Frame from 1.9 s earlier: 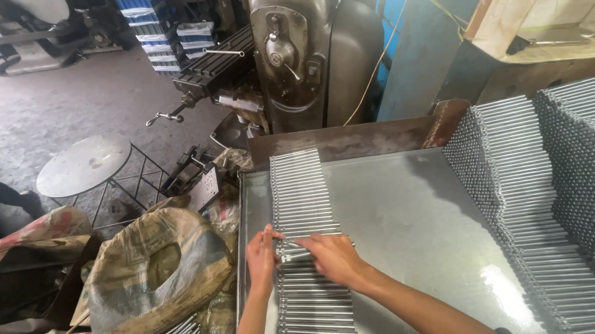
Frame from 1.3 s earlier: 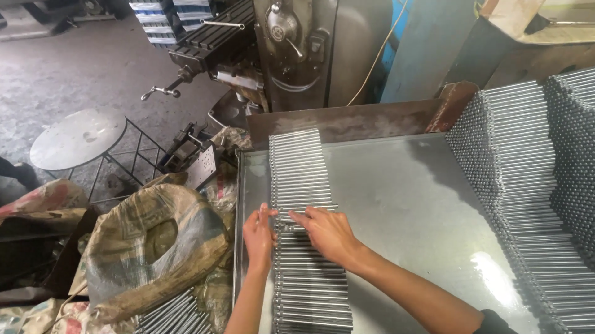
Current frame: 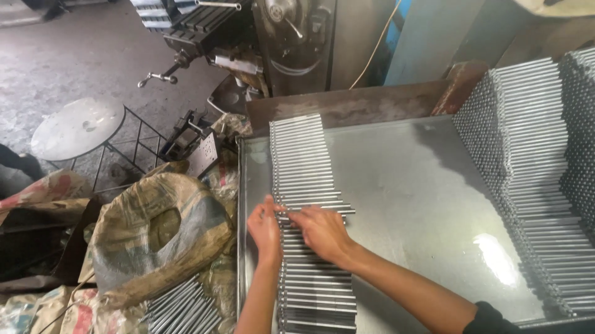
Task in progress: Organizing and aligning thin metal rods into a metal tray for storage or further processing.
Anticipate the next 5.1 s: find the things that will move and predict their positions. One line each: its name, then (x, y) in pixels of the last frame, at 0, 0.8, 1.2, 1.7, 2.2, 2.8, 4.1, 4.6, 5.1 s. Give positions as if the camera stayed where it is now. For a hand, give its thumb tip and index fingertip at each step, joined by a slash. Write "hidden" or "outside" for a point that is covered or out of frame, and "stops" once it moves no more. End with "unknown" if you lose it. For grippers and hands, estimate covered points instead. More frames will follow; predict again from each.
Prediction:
small steel ring gauge: (263, 214) (269, 199) (274, 201) (245, 210) (249, 230) (234, 249) (282, 247) hidden hidden
bunch of thin steel rods: hidden hidden hidden hidden hidden (517, 134) (320, 254) (305, 252) (303, 259)
left hand: (269, 196)/(281, 212) (284, 194)/(269, 179) (289, 197)/(272, 180) (261, 202)/(249, 193) (251, 220)/(251, 214) (235, 236)/(234, 228) (279, 222)/(291, 241) (259, 226)/(273, 235) (267, 231)/(276, 252)
right hand: (300, 224)/(292, 222) (324, 231)/(308, 224) (306, 213)/(334, 173) (496, 143)/(518, 135) unknown

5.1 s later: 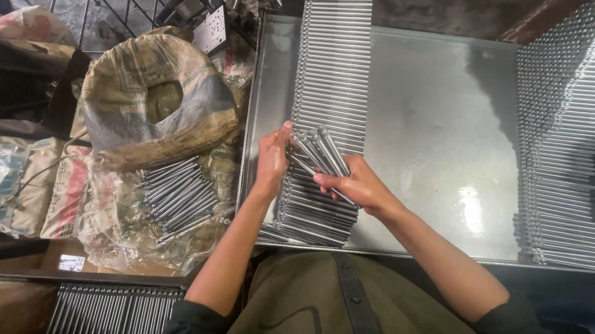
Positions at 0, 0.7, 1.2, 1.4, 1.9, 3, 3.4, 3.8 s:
bunch of thin steel rods: (325, 160) (321, 148) (323, 159) (322, 159) (355, 109) (312, 193) (312, 179) (310, 177)
left hand: (287, 124)/(293, 149) (268, 112)/(283, 133) (286, 125)/(300, 147) (281, 125)/(300, 148) (239, 122)/(259, 135) (274, 141)/(288, 160) (266, 134)/(283, 155) (273, 132)/(287, 156)
right hand: (314, 177)/(317, 179) (342, 164)/(329, 146) (331, 175)/(330, 159) (320, 173)/(325, 165) (329, 109)/(327, 102) (334, 206)/(320, 189) (332, 188)/(324, 173) (318, 187)/(313, 181)

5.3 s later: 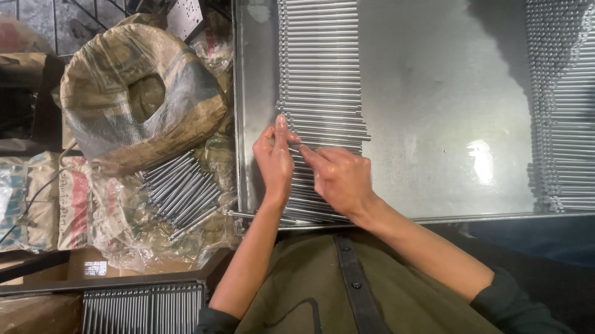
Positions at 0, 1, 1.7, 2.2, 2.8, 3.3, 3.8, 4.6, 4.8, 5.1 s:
small steel ring gauge: hidden (291, 115) hidden hidden (215, 176) (234, 159) (274, 161) hidden hidden hidden
bunch of thin steel rods: hidden hidden hidden (567, 109) (540, 103) (435, 113) (406, 150) (309, 195) (303, 182) (296, 194)
left hand: (280, 117)/(293, 143) (313, 113)/(292, 83) unknown
right hand: (318, 163)/(302, 157) (357, 116)/(371, 85) (590, 107)/outside (560, 106)/outside (546, 109)/(542, 105) (426, 98)/(436, 93) (378, 160)/(379, 156) (333, 206)/(317, 188) (332, 197)/(313, 177) (302, 210)/(306, 196)

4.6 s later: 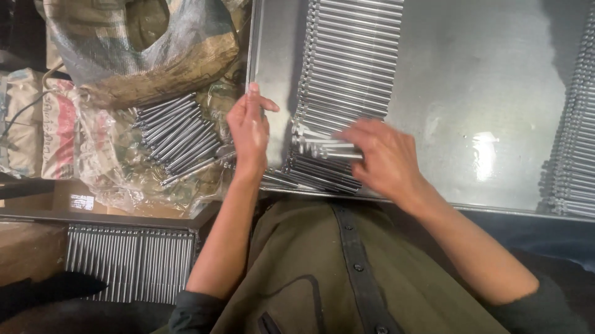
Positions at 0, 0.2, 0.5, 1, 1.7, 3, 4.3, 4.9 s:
bunch of thin steel rods: (330, 148) (328, 133) (319, 144) (361, 72) (333, 137) (318, 154) (318, 162) (314, 173)
left hand: (252, 90)/(271, 111) (268, 94)/(286, 110) (275, 98)/(300, 127) (254, 93)/(274, 107) (280, 88)/(294, 118) (281, 113)/(297, 143) (278, 111)/(296, 134) (280, 121)/(296, 144)
right hand: (355, 163)/(340, 142) (355, 153)/(340, 129) (324, 161)/(329, 148) (364, 90)/(348, 79) (339, 159)/(342, 167) (322, 169)/(328, 175) (340, 177)/(322, 155) (334, 187)/(316, 158)

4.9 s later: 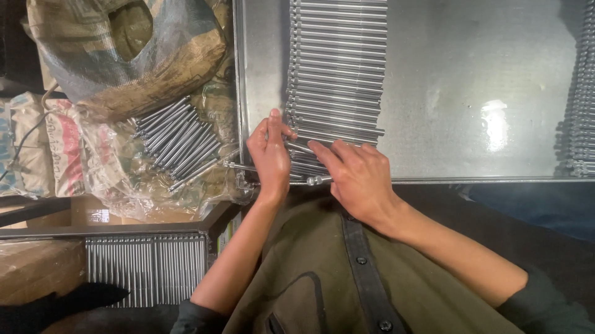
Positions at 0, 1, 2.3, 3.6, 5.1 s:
small steel ring gauge: hidden hidden hidden (269, 88) (242, 110)
bunch of thin steel rods: (314, 162) (317, 156) (305, 129) (305, 97) hidden
left hand: (272, 113)/(292, 136) (269, 104)/(290, 123) (254, 85)/(284, 99) (276, 62)/(283, 89) (247, 96)/(232, 83)
right hand: (336, 174)/(315, 147) (340, 166)/(315, 140) (312, 140)/(298, 126) (324, 98)/(316, 102) outside

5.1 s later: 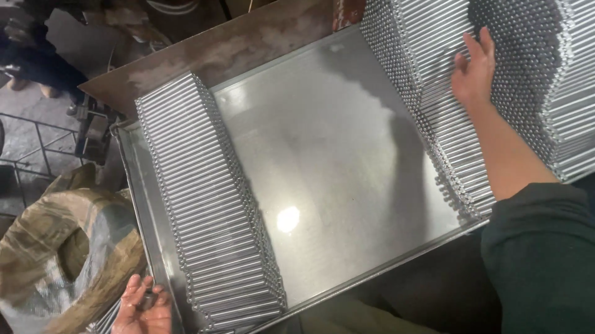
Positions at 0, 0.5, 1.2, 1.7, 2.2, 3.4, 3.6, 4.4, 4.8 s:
small steel ring gauge: (146, 300) (146, 287) (151, 310) (147, 316) (175, 302) hidden hidden hidden hidden
bunch of thin steel rods: hidden (414, 70) (351, 123) (302, 181) (215, 297) (215, 289) (213, 306) (202, 308) (195, 322)
left hand: (144, 289)/(134, 279) (131, 282)/(148, 279) (140, 295)/(148, 302) (128, 301)/(147, 305) (156, 277)/(182, 293) (118, 304)/(144, 307) (141, 295)/(171, 306) (137, 298)/(168, 292) (142, 305)/(174, 305)
right hand: (467, 41)/(484, 28) (415, 63)/(434, 36) (340, 110)/(345, 102) (292, 188)/(297, 189) (214, 323)/(219, 321) (241, 283)/(216, 276) (226, 315)/(221, 299) (232, 300)/(207, 294) outside

